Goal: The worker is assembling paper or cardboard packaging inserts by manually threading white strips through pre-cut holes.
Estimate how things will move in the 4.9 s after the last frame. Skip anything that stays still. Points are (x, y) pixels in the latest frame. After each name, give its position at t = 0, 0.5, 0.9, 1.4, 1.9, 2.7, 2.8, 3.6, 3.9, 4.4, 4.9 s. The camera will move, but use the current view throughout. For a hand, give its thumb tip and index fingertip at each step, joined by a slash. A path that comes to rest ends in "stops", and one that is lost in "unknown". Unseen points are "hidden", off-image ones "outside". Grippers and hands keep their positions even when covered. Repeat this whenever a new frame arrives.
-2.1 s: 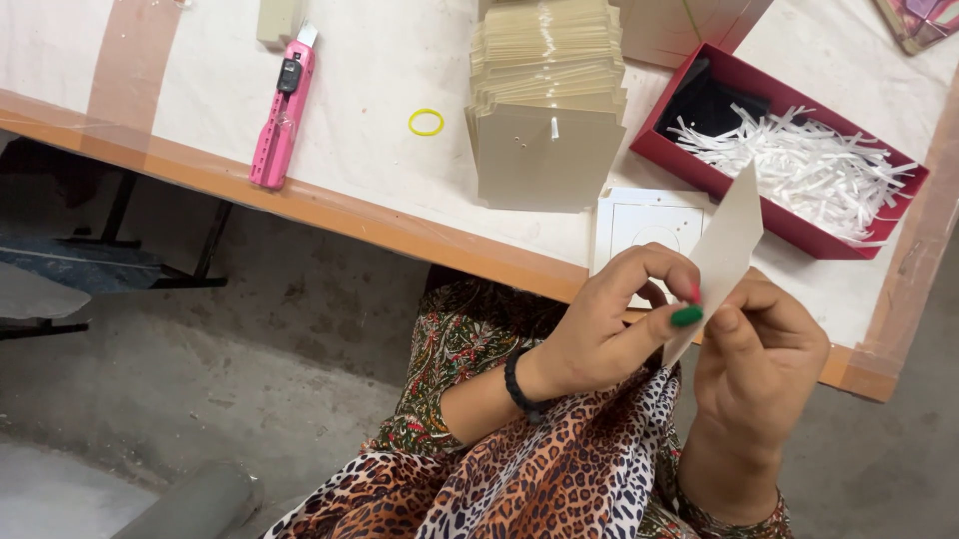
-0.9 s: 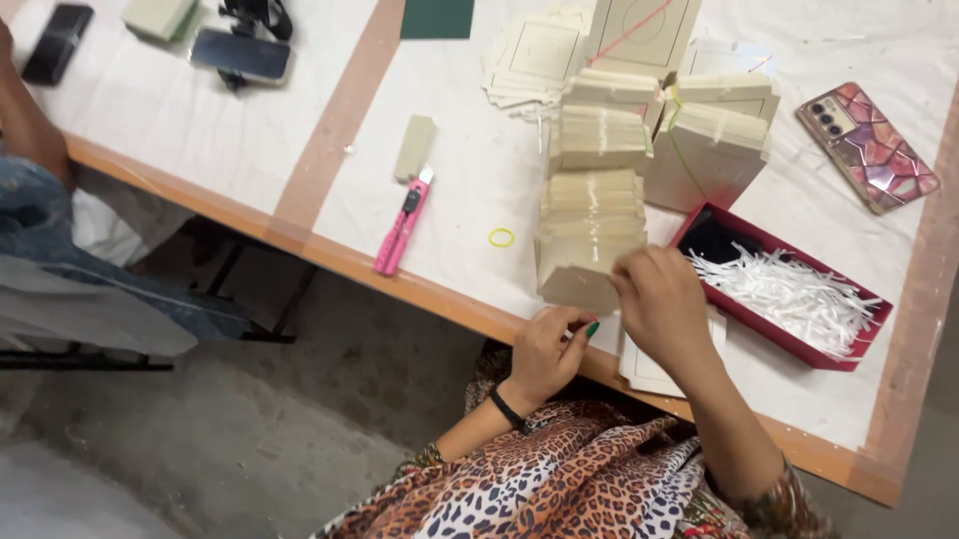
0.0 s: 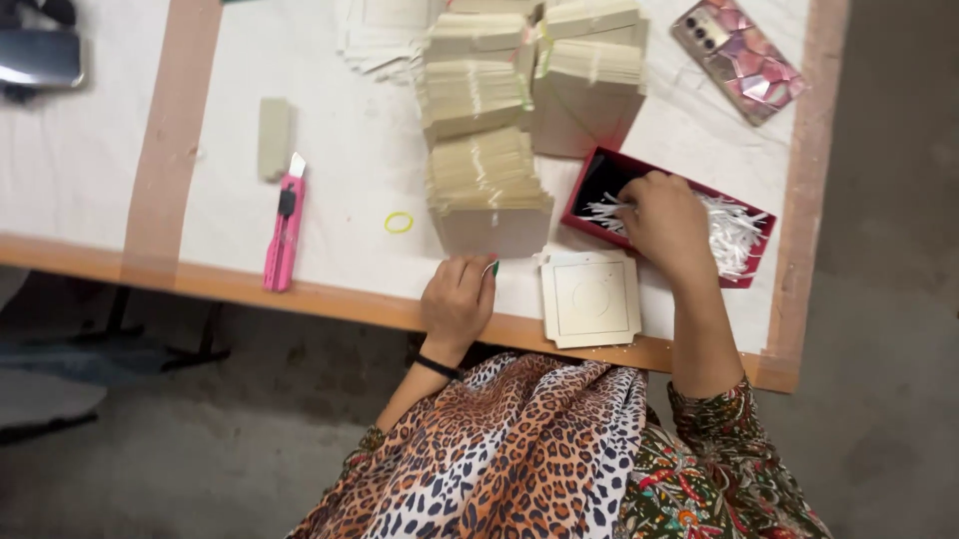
cream die-cut card: (590, 298) (590, 298) (590, 298) (590, 298) (590, 298) (590, 298) (590, 298) (570, 271) (562, 283) (606, 269) (608, 260)
thin white strip: hidden (624, 191) (620, 184) (624, 249) (612, 284) (601, 285) (596, 288) hidden hidden hidden (584, 274)
left hand: (490, 271)/(489, 259) (525, 249)/(525, 236) (524, 257)/(524, 244) (601, 293)/(617, 289) (596, 299)/(603, 289) (595, 281)/(587, 229) (595, 282)/(589, 227) (510, 228)/(500, 197) (547, 270)/(547, 231) (558, 277)/(568, 253) (564, 271)/(563, 259)
right hand: (623, 213)/(624, 204) (613, 200)/(619, 192) (615, 188)/(618, 185) (638, 257)/(626, 259) (618, 277)/(616, 283) (590, 292)/(594, 278) (592, 297)/(595, 275) (567, 238)/(564, 229) (578, 258)/(572, 242) (624, 266)/(627, 274) (586, 269)/(597, 269)

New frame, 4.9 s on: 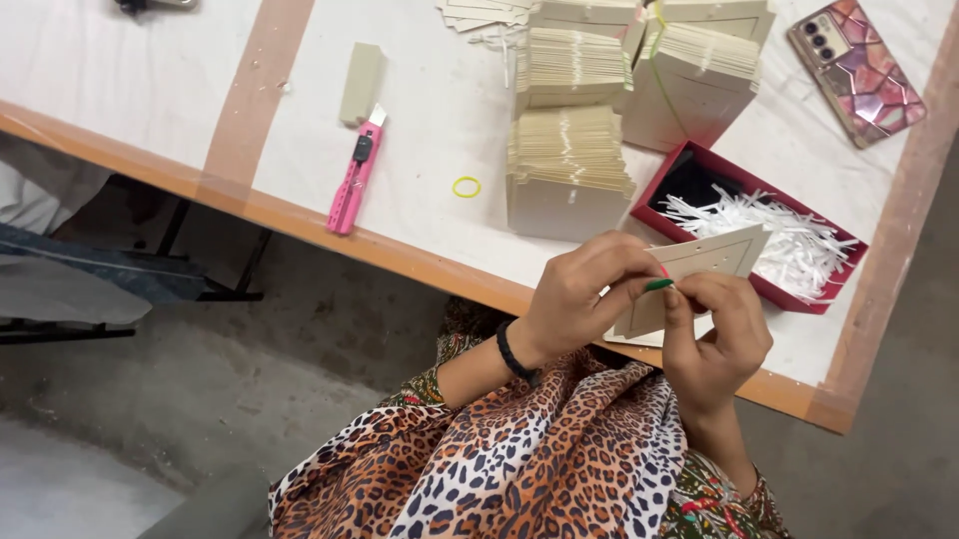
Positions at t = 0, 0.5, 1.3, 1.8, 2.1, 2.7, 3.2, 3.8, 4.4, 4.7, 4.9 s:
cream die-cut card: (689, 277) (700, 278) (707, 264) (700, 210) (694, 220) (694, 269) (696, 250) (655, 229) (609, 247) (579, 199) (587, 215)
thin white strip: (670, 286) (719, 281) (717, 301) (715, 293) (708, 296) (687, 299) (695, 292) (679, 291) (625, 236) (604, 214) (591, 201)
left hand: (651, 279)/(655, 266) (662, 288)/(676, 256) (665, 315)/(699, 299) (699, 316)/(702, 284) (696, 308)/(688, 285) (667, 294)/(670, 284) (677, 290)/(673, 274) (662, 289)/(648, 274) (633, 285)/(628, 274) (596, 264)/(596, 250) (585, 256)/(580, 240)
right hand: (670, 282)/(684, 283) (723, 284)/(727, 282) (721, 293)/(721, 292) (719, 304)/(723, 288) (705, 310)/(710, 298) (699, 305)/(700, 300) (707, 297)/(703, 291) (669, 302)/(685, 282) (650, 236)/(656, 235) (607, 186)/(608, 175) (671, 191)/(674, 172)

